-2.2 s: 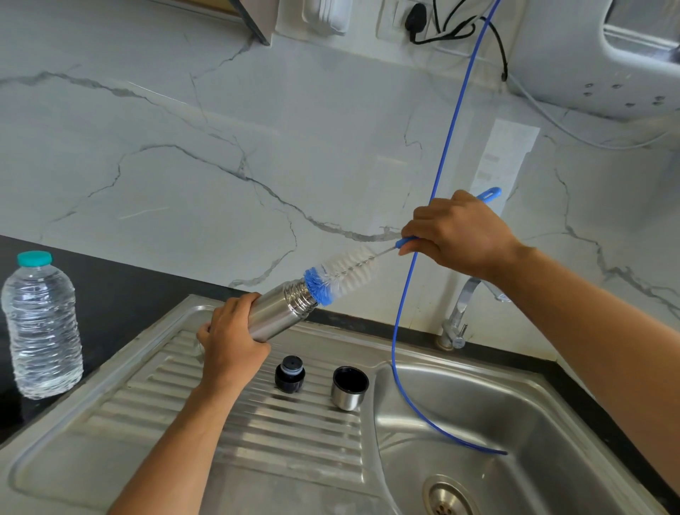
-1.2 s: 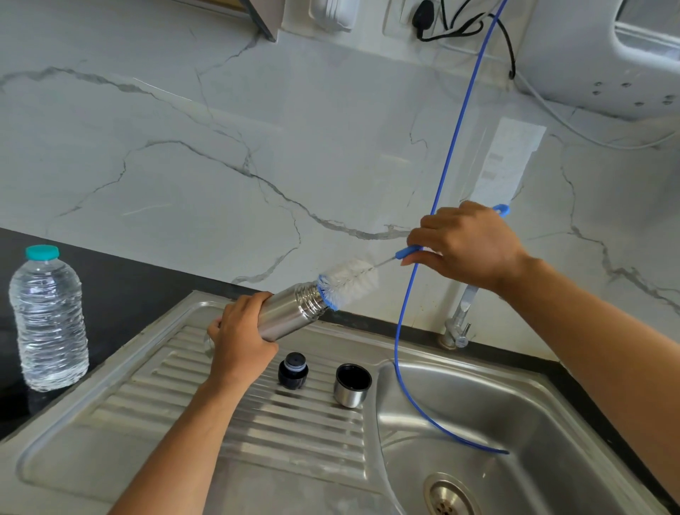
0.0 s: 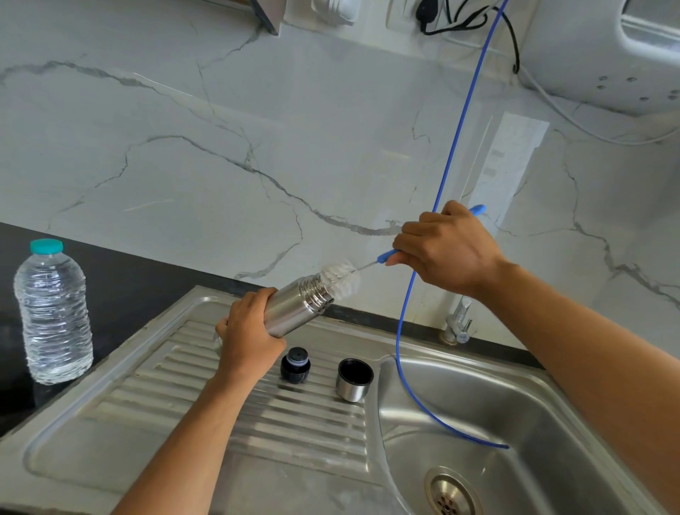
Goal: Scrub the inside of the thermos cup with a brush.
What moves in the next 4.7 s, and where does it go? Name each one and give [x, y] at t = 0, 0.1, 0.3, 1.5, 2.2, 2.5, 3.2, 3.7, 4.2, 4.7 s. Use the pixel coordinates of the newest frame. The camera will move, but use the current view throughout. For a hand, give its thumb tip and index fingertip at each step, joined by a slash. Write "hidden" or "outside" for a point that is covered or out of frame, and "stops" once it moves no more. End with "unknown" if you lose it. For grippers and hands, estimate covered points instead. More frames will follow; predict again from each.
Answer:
stainless steel thermos: [274, 315] [275, 317] [273, 316] [279, 316] [287, 319] [287, 318] [298, 319] [288, 315] [282, 314] [282, 315]
blue and white bottle brush: [354, 273] [354, 280] [349, 278] [336, 283] [333, 295] [335, 299] [333, 305] [328, 298] [321, 298] [354, 289]
left hand: [275, 342]/[275, 295] [274, 343]/[276, 296] [273, 340]/[273, 294] [278, 342]/[280, 295] [282, 345]/[288, 299] [280, 343]/[287, 298] [287, 347]/[293, 300] [278, 341]/[284, 294] stops
right hand: [387, 254]/[412, 252] [383, 262]/[413, 264] [379, 262]/[401, 250] [379, 257]/[409, 252] [371, 278]/[386, 276] [371, 283]/[393, 291] [363, 285]/[393, 303] [356, 277]/[366, 276] [347, 278]/[370, 280] [385, 270]/[414, 283]

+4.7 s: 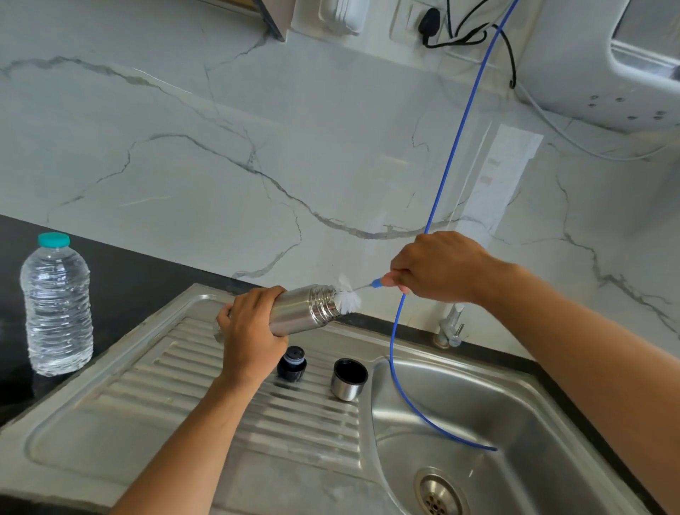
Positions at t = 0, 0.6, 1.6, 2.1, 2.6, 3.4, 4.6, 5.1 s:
blue and white bottle brush: [353, 290] [325, 299] [346, 291] [319, 296] [334, 310] [324, 303] [335, 295] [313, 292]
right hand: [383, 273]/[411, 286] [354, 284]/[374, 285] [377, 273]/[401, 283] [357, 288]/[370, 282] [362, 294]/[392, 317] [366, 284]/[404, 310] [383, 269]/[420, 284] [367, 280]/[385, 273]

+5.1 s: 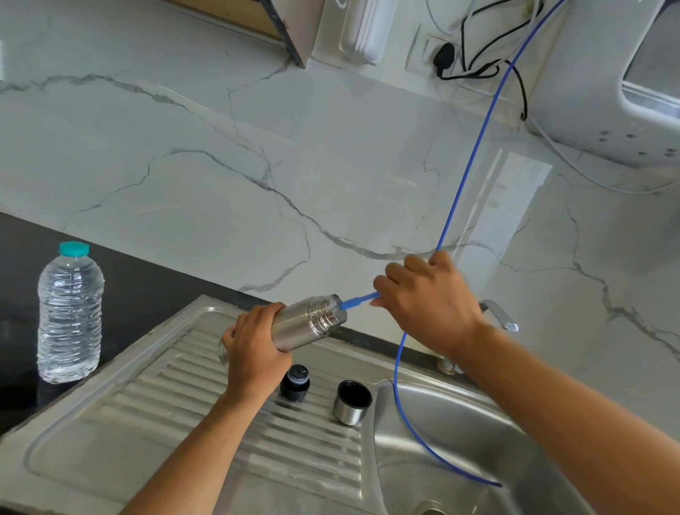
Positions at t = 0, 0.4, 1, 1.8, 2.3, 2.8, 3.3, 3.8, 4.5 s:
blue and white bottle brush: [322, 312] [343, 320] [358, 317] [341, 326] [347, 325] [339, 324] [375, 308] [411, 294] [424, 303]
right hand: [377, 303]/[395, 297] [386, 307]/[422, 331] [396, 305]/[415, 322] [375, 305]/[419, 320] [382, 311]/[420, 321] [369, 310]/[405, 321] [397, 295]/[416, 301] [419, 280]/[436, 291] [418, 296]/[445, 313]

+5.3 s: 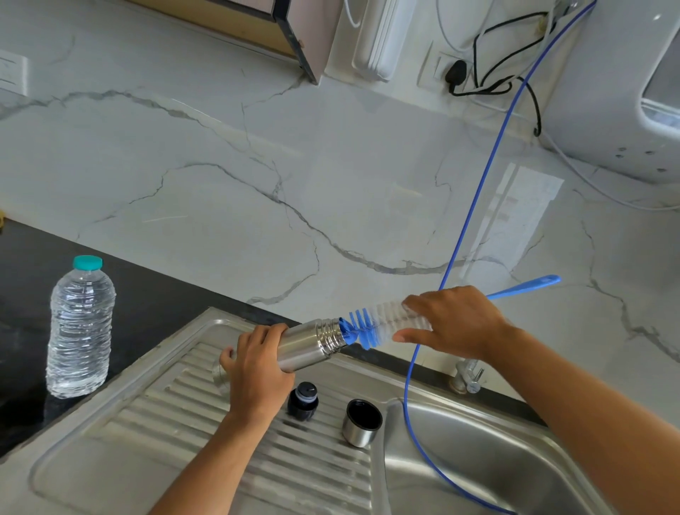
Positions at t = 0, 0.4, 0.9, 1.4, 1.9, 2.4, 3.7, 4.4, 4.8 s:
stainless steel thermos: [280, 353] [288, 355] [288, 356] [289, 356] [283, 351] [276, 333] [278, 333] [306, 328] [452, 353]
blue and white bottle brush: [436, 311] [453, 331] [455, 309] [464, 332] [474, 315] [377, 354] [309, 351] [322, 357] [322, 357]
left hand: [282, 380]/[283, 334] [288, 382]/[293, 336] [290, 384]/[292, 335] [292, 386]/[294, 337] [286, 378]/[283, 332] [286, 357]/[273, 313] [293, 356]/[272, 313] [323, 351]/[299, 316] [457, 390]/[416, 339]
right hand: [396, 335]/[407, 305] [414, 328]/[437, 334] [423, 323]/[442, 318] [423, 326]/[444, 338] [451, 318]/[469, 323] [352, 350]/[367, 354] [303, 363]/[316, 335] [314, 341]/[314, 321] [448, 341]/[454, 323]

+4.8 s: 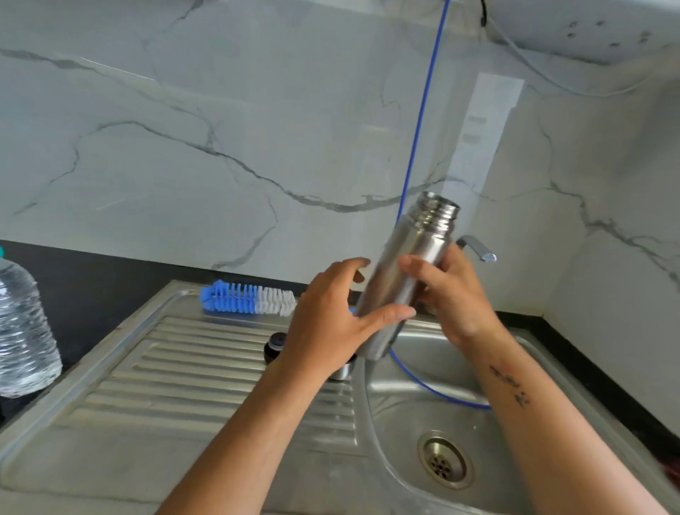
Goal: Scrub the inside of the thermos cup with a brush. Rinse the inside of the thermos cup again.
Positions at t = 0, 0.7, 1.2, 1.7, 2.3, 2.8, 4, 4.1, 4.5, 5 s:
stainless steel thermos: [406, 274] [471, 363] [477, 358] [475, 353] [459, 352] [464, 348] [439, 356] [441, 361] [452, 360] [452, 359]
left hand: [409, 308]/[370, 268] [417, 462]/[383, 456] [416, 462]/[375, 453] [415, 462]/[374, 450] [416, 463]/[375, 453] [418, 463]/[375, 454] [423, 438]/[414, 431] [430, 399]/[426, 395] [456, 282]/[451, 275] [451, 292]/[443, 285]
right hand: [398, 263]/[406, 244] [445, 386]/[449, 340] [453, 380]/[443, 336] [455, 376]/[436, 338] [437, 384]/[412, 352] [438, 380]/[414, 350] [427, 346]/[446, 326] [429, 348]/[448, 331] [438, 344]/[458, 330] [438, 340]/[460, 329]

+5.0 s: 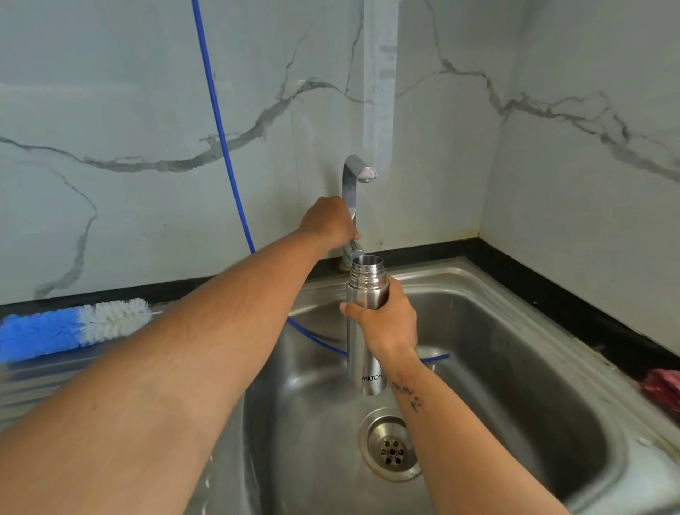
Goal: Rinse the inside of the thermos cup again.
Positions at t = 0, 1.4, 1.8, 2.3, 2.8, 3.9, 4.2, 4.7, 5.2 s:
chrome faucet handle: [355, 243] [347, 256] stops
left hand: [356, 238]/[345, 232] [341, 265]/[334, 263] [342, 266]/[334, 263] [342, 265]/[332, 265] [343, 283]/[340, 277] [310, 509]/outside [311, 509]/outside outside outside
right hand: [343, 305]/[370, 281] [337, 309]/[367, 283] [342, 307]/[375, 281] [341, 308]/[374, 282] [342, 307]/[372, 286] [337, 314]/[364, 290] stops

